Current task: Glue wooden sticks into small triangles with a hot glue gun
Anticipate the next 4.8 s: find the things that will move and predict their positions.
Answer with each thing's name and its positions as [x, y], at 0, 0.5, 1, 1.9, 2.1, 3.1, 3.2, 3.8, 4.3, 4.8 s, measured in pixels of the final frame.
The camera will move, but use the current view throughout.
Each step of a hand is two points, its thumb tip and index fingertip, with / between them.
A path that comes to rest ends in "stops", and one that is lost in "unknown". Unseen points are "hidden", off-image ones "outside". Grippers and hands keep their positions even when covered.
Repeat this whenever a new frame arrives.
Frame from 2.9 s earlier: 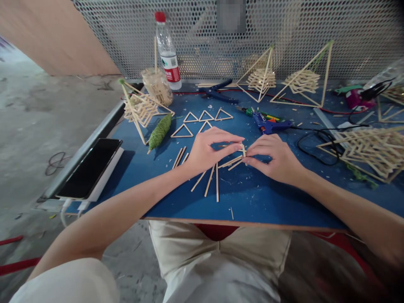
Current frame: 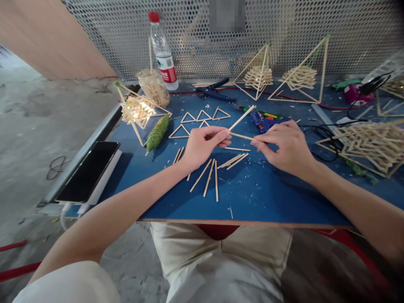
V-shaped pair of glued wooden sticks: [239, 128] [237, 129] [232, 120] [237, 128] [236, 127] [237, 135] [237, 135] [237, 135] [238, 135] [224, 113]
blue hot glue gun: [263, 124] [263, 124] [263, 124] [264, 128] [265, 124] [302, 110] stops
left hand: [232, 130]/[230, 133] [232, 134]/[230, 135] [225, 125]/[224, 128] [229, 133]/[227, 135] [228, 132]/[226, 135] [231, 138]/[227, 141] [231, 138]/[227, 141] [232, 139]/[227, 142] [231, 138]/[227, 142] [220, 122]/[218, 126]
right hand: [252, 142]/[250, 147] [252, 141]/[250, 145] [244, 147]/[248, 148] [273, 133]/[267, 123] [272, 130]/[269, 118] [291, 118]/[284, 131] [291, 117]/[286, 132] [290, 118]/[290, 134] [290, 119]/[291, 135] [291, 117]/[280, 131]

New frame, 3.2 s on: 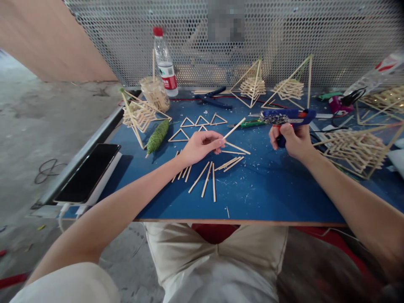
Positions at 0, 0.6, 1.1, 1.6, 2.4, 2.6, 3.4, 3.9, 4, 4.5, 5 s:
V-shaped pair of glued wooden sticks: [234, 139] [234, 139] [234, 139] [222, 119] [221, 119] [222, 119] [222, 118] [212, 109] stops
blue hot glue gun: [287, 119] [286, 120] [286, 120] [287, 120] [282, 124] [282, 124] [280, 125] [271, 123] [263, 125] [246, 133] [246, 133]
left hand: [228, 142]/[224, 144] [228, 142]/[224, 145] [228, 142]/[224, 146] [217, 127]/[216, 131] [216, 126]/[216, 130] [215, 126]/[216, 130] [216, 125]/[215, 130] [208, 119]/[208, 122] [205, 117]/[205, 120] stops
right hand: [280, 124]/[277, 138] [280, 125]/[280, 139] [280, 126]/[281, 140] [280, 124]/[272, 136] [276, 130]/[277, 143] [275, 130]/[276, 144] [273, 131]/[275, 144] [259, 131]/[261, 131] [256, 133]/[257, 127] [263, 131]/[253, 127] [241, 149]/[243, 153]

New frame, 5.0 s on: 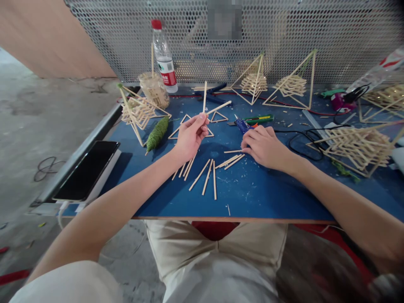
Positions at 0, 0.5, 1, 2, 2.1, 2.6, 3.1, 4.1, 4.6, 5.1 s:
V-shaped pair of glued wooden sticks: [211, 104] [210, 104] [225, 116] [232, 128] [232, 128] [234, 130] [235, 131] [236, 134] [236, 136] [234, 143]
single wooden stick: [235, 151] [271, 121] [275, 119] [266, 130] [264, 132] [262, 131] [261, 132] [260, 133] [257, 135] [252, 138]
left hand: [205, 113]/[207, 117] [205, 114]/[206, 118] [218, 123]/[215, 129] [226, 131]/[222, 135] [226, 131]/[222, 135] [226, 133]/[223, 137] [227, 134]/[224, 138] [228, 137]/[226, 140] [228, 141]/[226, 143] [225, 147]/[224, 149]
right hand: [242, 147]/[244, 151] [273, 121]/[264, 121] [262, 125]/[262, 126] [261, 129]/[263, 134] [260, 131]/[260, 135] [258, 132]/[263, 117] [255, 133]/[260, 130] [254, 134]/[257, 132] [251, 136]/[254, 135] [247, 140]/[249, 139]

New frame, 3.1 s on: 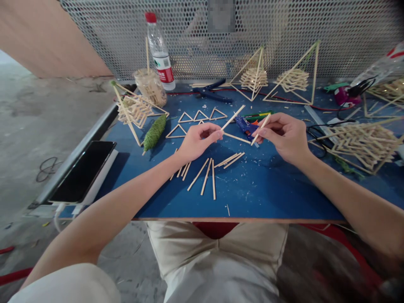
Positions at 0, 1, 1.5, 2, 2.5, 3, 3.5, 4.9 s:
V-shaped pair of glued wooden sticks: [234, 129] [235, 131] [236, 133] [233, 141] stops
single wooden stick: [261, 130] [259, 131] [256, 133] [251, 135] [249, 137] [248, 138] [247, 139] [244, 139]
left hand: [225, 132]/[222, 136] [227, 135]/[225, 138] [226, 139]/[225, 141] [224, 146]/[223, 147] [226, 145]/[226, 146] [227, 145]/[227, 147] stops
right hand: [254, 131]/[260, 127] [254, 131]/[256, 129] [251, 133]/[254, 133] [246, 138]/[248, 136] [245, 139]/[246, 138] [244, 141]/[245, 139] [243, 141]/[242, 140] [242, 141]/[239, 141]

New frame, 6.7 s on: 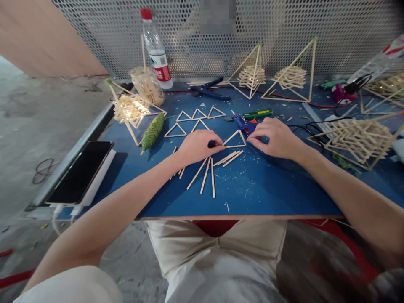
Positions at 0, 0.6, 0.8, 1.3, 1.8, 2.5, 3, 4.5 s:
V-shaped pair of glued wooden sticks: [233, 141] [234, 138] [231, 135] [230, 121] [228, 117] [234, 128] stops
single wooden stick: [242, 137] [244, 135] [241, 131] [240, 111] [237, 106] [246, 124] [244, 120] [241, 119]
left hand: [223, 146]/[221, 148] [222, 141]/[221, 141] [220, 137]/[219, 140] [223, 127]/[220, 135] [223, 124]/[218, 134] [224, 130]/[224, 131] [225, 131]/[223, 133] [228, 138]/[225, 136]
right hand: [249, 140]/[247, 144] [250, 139]/[247, 143] [250, 139]/[248, 142] [248, 135]/[244, 124] [270, 109]/[263, 110] [272, 111]/[263, 107] [250, 136]/[244, 125] [250, 126]/[249, 128]

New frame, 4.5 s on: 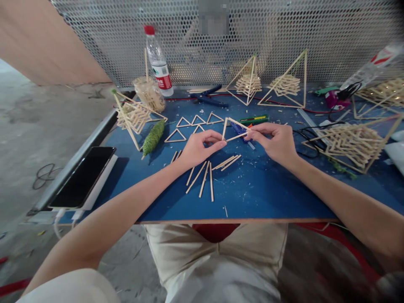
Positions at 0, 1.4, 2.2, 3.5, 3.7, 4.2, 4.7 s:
V-shaped pair of glued wooden sticks: [231, 132] [228, 142] [226, 145] stops
single wooden stick: [238, 125] [233, 136] [232, 136] [233, 136] stops
left hand: [226, 143]/[223, 141] [224, 139]/[223, 138] [223, 138]/[224, 132] [224, 138]/[225, 135] stops
right hand: [247, 131]/[246, 134] [242, 138]/[241, 142] [240, 140]/[241, 143] [240, 142]/[241, 143] [239, 142]/[241, 143] [240, 143]/[241, 142] [241, 144]/[242, 145]

